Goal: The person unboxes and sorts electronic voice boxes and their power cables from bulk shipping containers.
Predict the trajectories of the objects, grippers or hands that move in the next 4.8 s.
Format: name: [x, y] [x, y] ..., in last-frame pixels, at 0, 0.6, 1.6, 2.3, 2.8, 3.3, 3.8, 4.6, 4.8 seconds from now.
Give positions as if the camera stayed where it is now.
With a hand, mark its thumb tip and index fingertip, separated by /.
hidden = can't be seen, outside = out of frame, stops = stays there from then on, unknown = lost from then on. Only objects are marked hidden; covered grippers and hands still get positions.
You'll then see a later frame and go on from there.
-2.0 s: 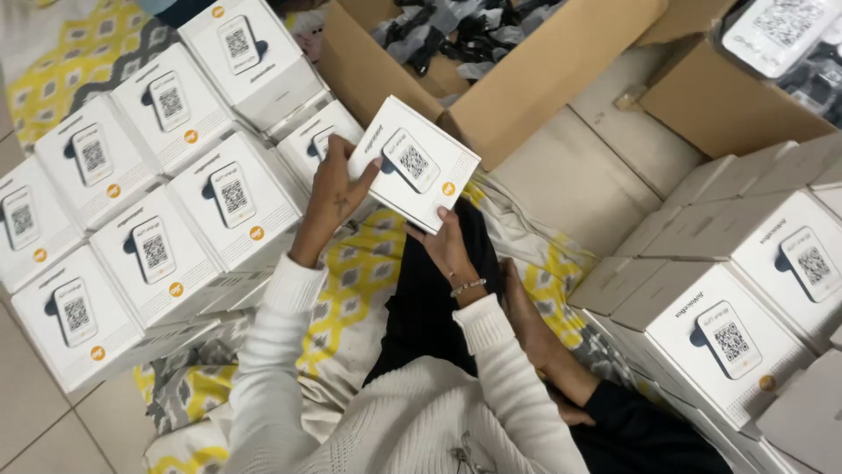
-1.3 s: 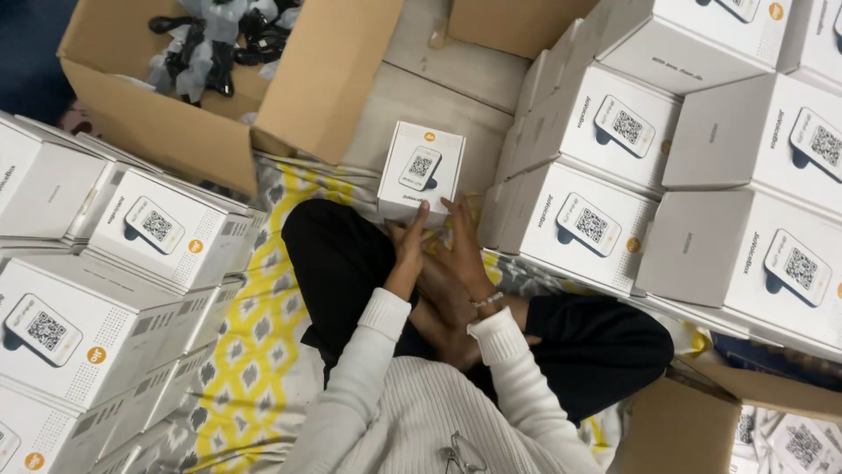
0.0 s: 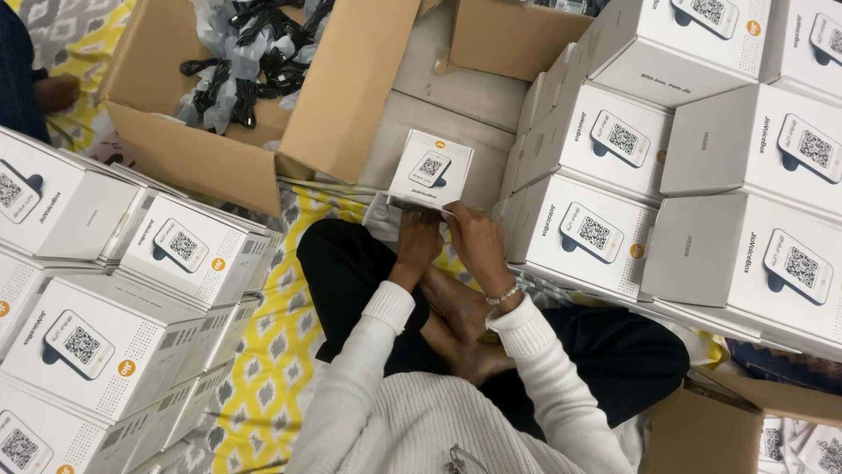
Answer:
white JioVoiceBox retail box: [432, 175] [436, 194] [436, 202] [433, 205] [429, 196] [419, 202] [423, 203] [423, 198] [423, 194]
plastic-wrapped voice box with QR code: outside outside outside outside [468, 54] [455, 195] [446, 199] [433, 193] [430, 190]
left hand: [438, 234]/[437, 212] [458, 260]/[448, 235] [468, 262]/[452, 242] [472, 257]/[456, 240] [471, 249]/[454, 235] [450, 257]/[427, 239] [450, 254]/[442, 227] [436, 246]/[432, 238] [435, 251]/[430, 247]
right hand: [446, 217]/[449, 211] [447, 149]/[480, 112] outside outside [511, 37]/[489, 34] [481, 173]/[465, 184] [465, 171]/[454, 188] [457, 164]/[460, 184] [449, 163]/[457, 181]

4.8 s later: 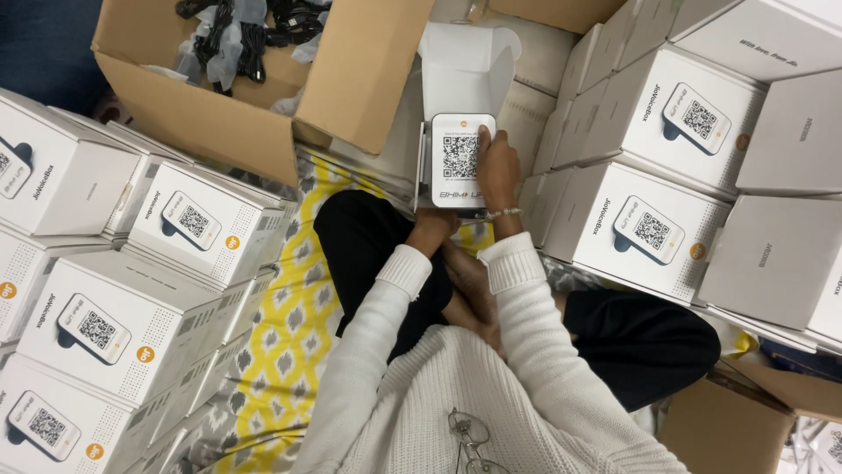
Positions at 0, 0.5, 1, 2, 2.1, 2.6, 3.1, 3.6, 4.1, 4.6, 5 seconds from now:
white JioVoiceBox retail box: [447, 161] [447, 163] [446, 172] [456, 168] [459, 167] [459, 167] [455, 169] [466, 174] stops
plastic-wrapped voice box with QR code: [460, 159] [459, 155] [452, 160] [454, 171] [455, 170] [453, 170] [453, 169] [470, 181] stops
left hand: [457, 222]/[451, 216] [452, 221]/[446, 216] [425, 217]/[418, 194] [438, 221]/[425, 167] [441, 217]/[428, 169] [434, 214]/[406, 166] [437, 211]/[425, 184] [550, 334]/[572, 325] [645, 416]/[668, 418] [642, 417]/[664, 419] [668, 433]/[677, 423]
right hand: [481, 128]/[488, 148] [480, 125]/[488, 146] [475, 127]/[482, 145] [469, 168]/[480, 149] [469, 165]/[480, 146] [466, 171]/[476, 145] [458, 186]/[466, 156] [660, 393]/[667, 369] outside outside outside

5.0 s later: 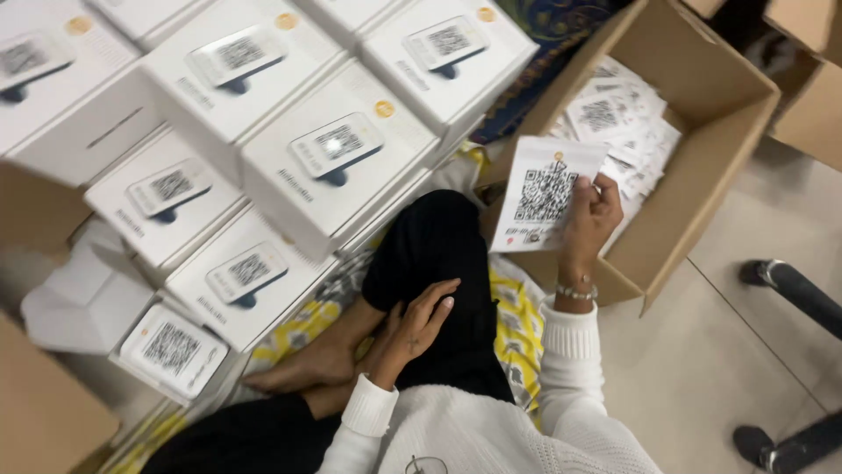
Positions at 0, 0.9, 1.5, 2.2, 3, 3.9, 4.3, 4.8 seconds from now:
white JioVoiceBox retail box: [164, 353] [159, 375] [170, 356] [167, 362] [163, 342] [165, 342] [184, 324] [129, 363]
QR code card: [545, 195] [170, 361] [179, 353] [186, 353] hidden [202, 347] hidden hidden
left hand: [449, 301]/[455, 280] [180, 388]/[151, 389] [86, 340]/[51, 361] [93, 373]/[92, 374] [167, 368]/[171, 371] [162, 365]/[171, 370] [189, 349]/[181, 350] [182, 394]/[167, 394]
right hand: [581, 180]/[581, 178] [176, 383]/[145, 364] [178, 374]/[154, 346] [184, 378]/[162, 350] [166, 370]/[171, 353] [181, 324]/[179, 319] [213, 311]/[210, 309] [181, 398]/[182, 387]

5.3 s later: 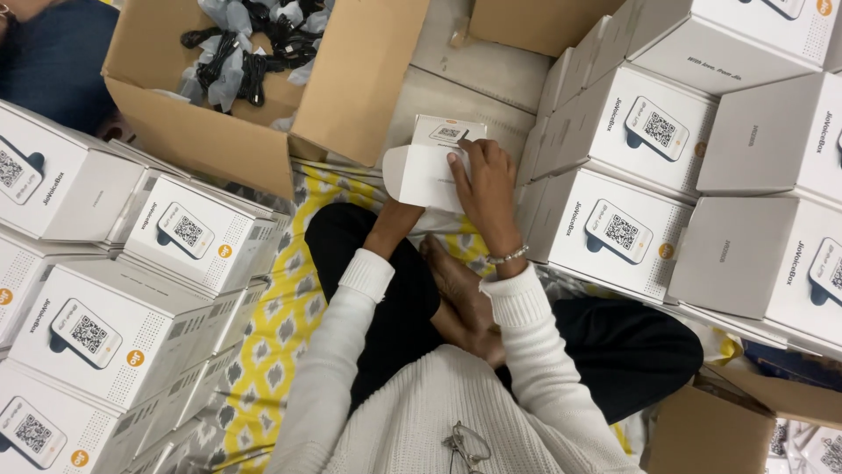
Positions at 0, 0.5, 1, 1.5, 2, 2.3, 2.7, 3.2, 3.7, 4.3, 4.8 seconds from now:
white JioVoiceBox retail box: [442, 165] [446, 163] [447, 168] [452, 171] [448, 168] [445, 158] [456, 133] [434, 173] [547, 111] [726, 107] [726, 107]
left hand: [423, 204]/[429, 184] [411, 198]/[407, 195] [425, 232]/[424, 229] [437, 197]/[420, 180] [394, 179]/[411, 170] [404, 142]/[416, 144] [425, 129]/[423, 117] [403, 188]/[400, 192] [458, 114]/[468, 93] [569, 117]/[552, 68] [133, 212]/[136, 211]
right hand: [452, 159]/[462, 143] [450, 152]/[458, 138] [450, 160]/[456, 163] [445, 189]/[475, 164] [488, 185]/[486, 169] [488, 159]/[482, 152] [478, 153]/[486, 127] [439, 218]/[452, 197] [480, 328]/[484, 305] [501, 316]/[500, 297] [308, 285]/[305, 265]

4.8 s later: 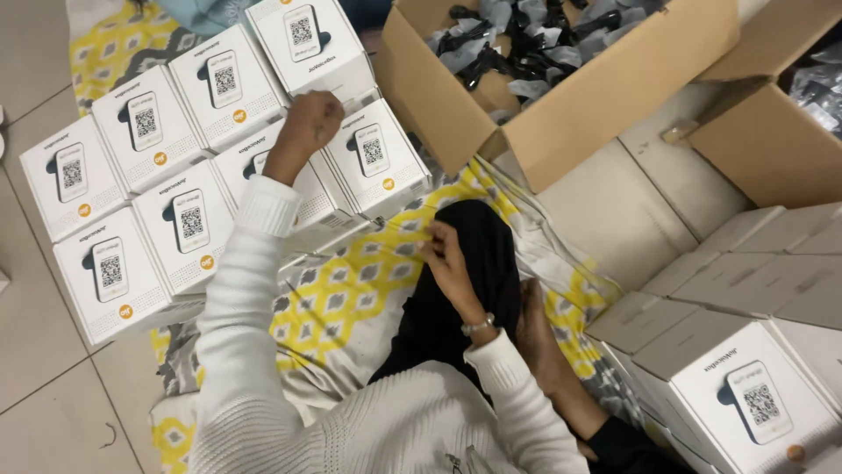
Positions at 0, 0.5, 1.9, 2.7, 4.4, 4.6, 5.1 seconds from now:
white JioVoiceBox retail box: [374, 155] [395, 167] [602, 239] [590, 246] [576, 267] [573, 265] [559, 259]
plastic-wrapped voice box with QR code: hidden hidden hidden hidden hidden [768, 110] [577, 265]
left hand: [331, 106]/[331, 106] [380, 135]/[369, 118] [532, 239]/[539, 237] [544, 300]/[551, 282] [562, 320]/[564, 286] [562, 320]/[556, 292] [524, 312]/[530, 296]
right hand: [420, 246]/[424, 230] [394, 198]/[401, 197] [554, 285]/[579, 259] [607, 273]/[610, 264] unknown

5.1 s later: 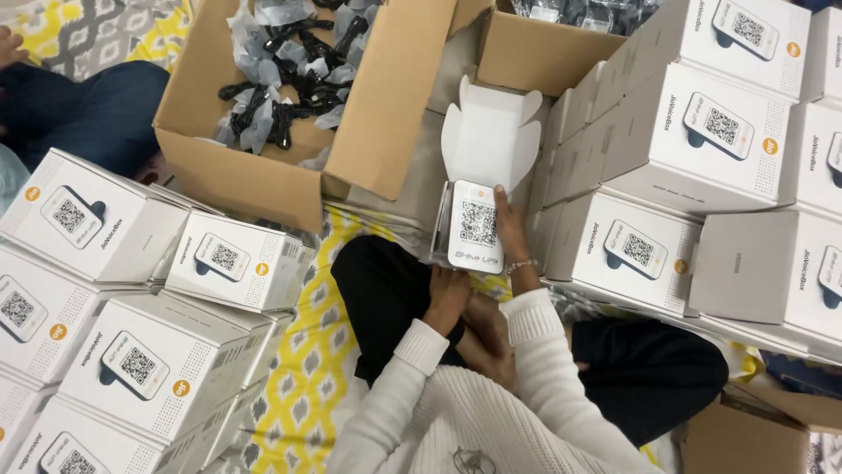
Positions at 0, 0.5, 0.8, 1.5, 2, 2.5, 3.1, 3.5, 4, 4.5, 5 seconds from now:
white JioVoiceBox retail box: [467, 226] [470, 225] [471, 219] [473, 212] [473, 205] [461, 214] [461, 214] [461, 214] [461, 214] [463, 205] [465, 205]
QR code card: hidden hidden hidden hidden hidden outside outside [723, 406] [468, 223] [462, 207] [464, 211]
left hand: [471, 288]/[467, 272] [467, 268]/[452, 271] [464, 254]/[450, 266] [466, 253]/[453, 212] [462, 242]/[456, 216] [574, 365]/[604, 358] [575, 363]/[597, 354] [591, 393]/[609, 375] [444, 246]/[439, 223] [441, 173]/[423, 152] [439, 152]/[418, 122]
right hand: [501, 188]/[488, 219] [494, 192]/[507, 188] [480, 215]/[497, 192] [470, 224]/[486, 199] [527, 331]/[521, 309] outside outside [759, 441]/[761, 442] [471, 248]/[493, 221] [471, 198]/[490, 188] [509, 170]/[516, 168]

